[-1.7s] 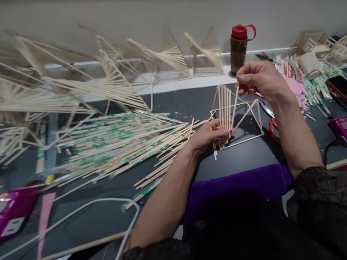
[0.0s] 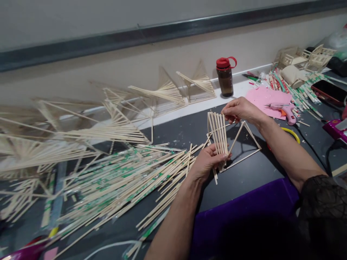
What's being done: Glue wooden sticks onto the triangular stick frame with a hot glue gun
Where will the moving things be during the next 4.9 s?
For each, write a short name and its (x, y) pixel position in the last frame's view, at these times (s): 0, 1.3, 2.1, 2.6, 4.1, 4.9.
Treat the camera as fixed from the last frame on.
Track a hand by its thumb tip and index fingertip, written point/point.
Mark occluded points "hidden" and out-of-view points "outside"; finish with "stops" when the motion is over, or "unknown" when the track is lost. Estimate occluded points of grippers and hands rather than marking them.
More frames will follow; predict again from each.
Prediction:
left hand: (230, 156)/(228, 147) (231, 158)/(229, 149) (231, 155)/(229, 149) (231, 155)/(228, 152) stops

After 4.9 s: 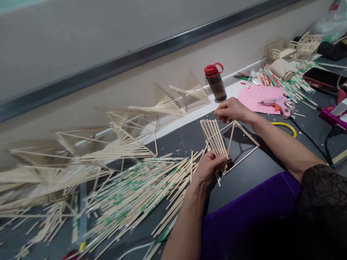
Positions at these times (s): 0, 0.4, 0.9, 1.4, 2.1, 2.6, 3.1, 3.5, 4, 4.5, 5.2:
pink hot glue gun: (278, 103) (277, 103) (276, 102) (274, 92) (271, 69) (248, 66) (246, 70) (246, 63) (232, 90) (230, 94) (225, 94)
right hand: (216, 113)/(217, 117) (246, 74)/(245, 81) (285, 112)/(286, 110) unknown

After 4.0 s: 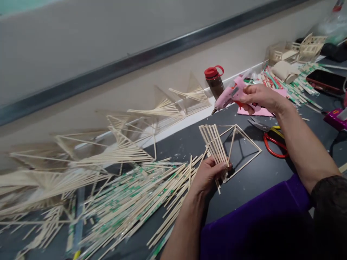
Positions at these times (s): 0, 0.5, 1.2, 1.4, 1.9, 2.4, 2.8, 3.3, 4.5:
pink hot glue gun: (233, 93) (231, 97) (226, 98) (226, 98) (232, 101) stops
right hand: (237, 100)/(241, 101) (233, 105)/(238, 103) (226, 106)/(233, 108) (227, 104)/(233, 108) (233, 106)/(244, 109) (235, 109)/(241, 111) (233, 108)/(241, 111) stops

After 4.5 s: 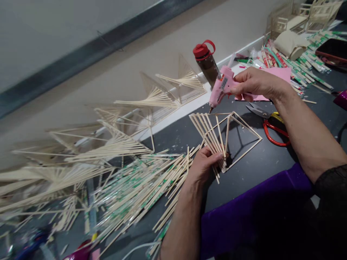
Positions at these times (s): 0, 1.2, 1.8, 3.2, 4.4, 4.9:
pink hot glue gun: (223, 84) (223, 85) (221, 84) (228, 86) (220, 91) (223, 84)

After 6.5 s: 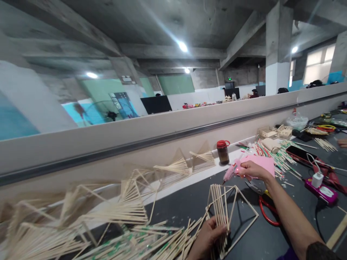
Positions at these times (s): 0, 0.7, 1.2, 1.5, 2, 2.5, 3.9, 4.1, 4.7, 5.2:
pink hot glue gun: (233, 170) (236, 168) (236, 168) (236, 168) (254, 151) (266, 166) (268, 170) stops
right hand: (237, 174)/(241, 177) (239, 170)/(245, 176) (240, 172)/(243, 175) (240, 173)/(243, 176) (253, 153)/(257, 157) (267, 169)/(272, 169) (227, 184)/(224, 186) stops

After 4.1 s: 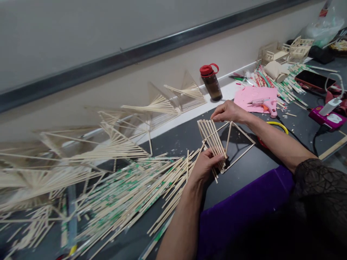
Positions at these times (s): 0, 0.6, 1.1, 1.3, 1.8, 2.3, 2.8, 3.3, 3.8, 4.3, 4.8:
right hand: (214, 120)/(211, 121) (214, 120)/(211, 121) (215, 120)/(212, 123) (214, 121)/(212, 122) (214, 120)/(212, 123) (213, 120)/(211, 123) (212, 119)/(212, 120) (213, 121)/(211, 122) (213, 121)/(212, 122) (217, 103)/(218, 104) (231, 142)/(243, 150)

